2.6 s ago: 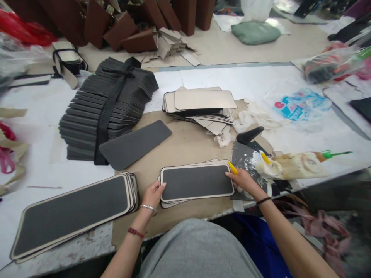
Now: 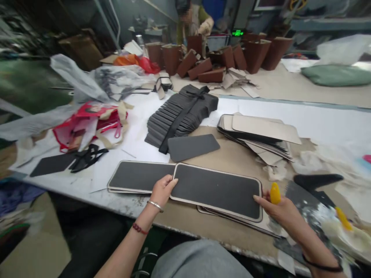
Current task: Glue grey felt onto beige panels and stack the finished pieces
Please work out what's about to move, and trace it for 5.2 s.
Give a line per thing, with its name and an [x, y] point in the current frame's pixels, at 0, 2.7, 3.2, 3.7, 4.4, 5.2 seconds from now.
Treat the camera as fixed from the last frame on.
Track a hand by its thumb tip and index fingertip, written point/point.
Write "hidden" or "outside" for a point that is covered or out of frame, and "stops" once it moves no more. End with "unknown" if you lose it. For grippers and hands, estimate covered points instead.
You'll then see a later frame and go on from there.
yellow-handled glue brush: hidden [365, 230] outside [273, 210] [312, 224] [263, 193]
beige panel faced with grey felt: [216, 192] [145, 175] stops
left hand: [177, 180]/[172, 187] [208, 209]/[212, 203] stops

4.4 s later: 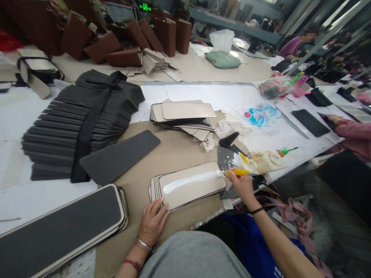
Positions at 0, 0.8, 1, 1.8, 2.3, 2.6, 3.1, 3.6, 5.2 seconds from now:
yellow-handled glue brush: [233, 173] [202, 169] [234, 167] [182, 196] [227, 185] [240, 180] [238, 169] [228, 170] [238, 178]
right hand: [229, 171]/[228, 173] [199, 168]/[198, 169] [230, 166]/[229, 168] [177, 195]/[176, 195] [222, 183]/[221, 184] [235, 177]/[232, 178] [234, 168]/[230, 168] [224, 168]/[222, 169] [229, 177]/[229, 177]

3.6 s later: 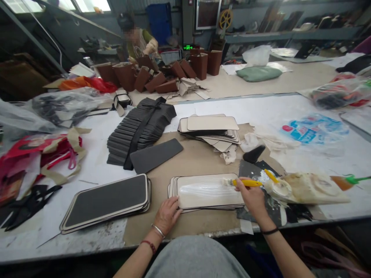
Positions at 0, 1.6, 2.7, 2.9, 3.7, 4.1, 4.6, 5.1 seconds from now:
yellow-handled glue brush: [243, 183] [258, 195] [179, 141] [180, 139] [181, 144] [185, 154] [183, 148] [186, 142]
right hand: [238, 180]/[238, 181] [245, 191]/[247, 193] [179, 146]/[181, 146] [175, 146]/[175, 142] [179, 149]/[179, 149] [185, 160]/[187, 158] [177, 153]/[179, 156] [180, 142]/[181, 151]

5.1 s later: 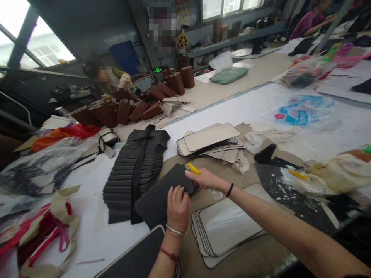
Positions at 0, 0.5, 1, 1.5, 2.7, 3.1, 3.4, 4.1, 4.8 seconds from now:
yellow-handled glue brush: [194, 169] [273, 183] [276, 199] [272, 196] [270, 193] [269, 195] [264, 197] [267, 200] [266, 189]
beige rounded panel: [235, 222] [235, 222] [235, 222] [235, 222] [239, 215] [234, 220] [232, 223] [232, 225] [234, 218]
grey felt piece: [164, 195] [233, 217] [240, 221] [240, 216] [239, 215] [234, 221] [232, 224] [233, 225] [237, 219]
left hand: [186, 196]/[189, 194] [203, 235]/[197, 227] [209, 220]/[206, 229] [206, 221]/[207, 227] [205, 226]/[202, 225] [199, 230]/[196, 232] [198, 231]/[195, 237] [198, 232]/[193, 232] [261, 261]/[264, 250]
right hand: [188, 173]/[192, 182] [260, 194]/[267, 198] [272, 205]/[275, 206] [268, 200]/[273, 203] [266, 198]/[274, 201] [261, 202]/[267, 206] [258, 205]/[267, 210] [262, 206]/[267, 209] [261, 200]/[269, 204]

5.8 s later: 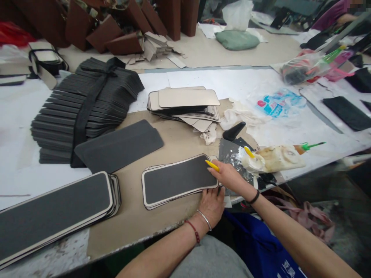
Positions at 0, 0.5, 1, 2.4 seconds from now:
yellow-handled glue brush: [213, 166] hidden [241, 145] [99, 185]
beige rounded panel: [180, 179] [148, 115] [173, 177] [21, 225]
grey felt piece: [180, 179] [148, 115] [173, 177] [21, 225]
left hand: [224, 203]/[225, 188] [216, 186]/[214, 176] [102, 189]/[127, 180] outside

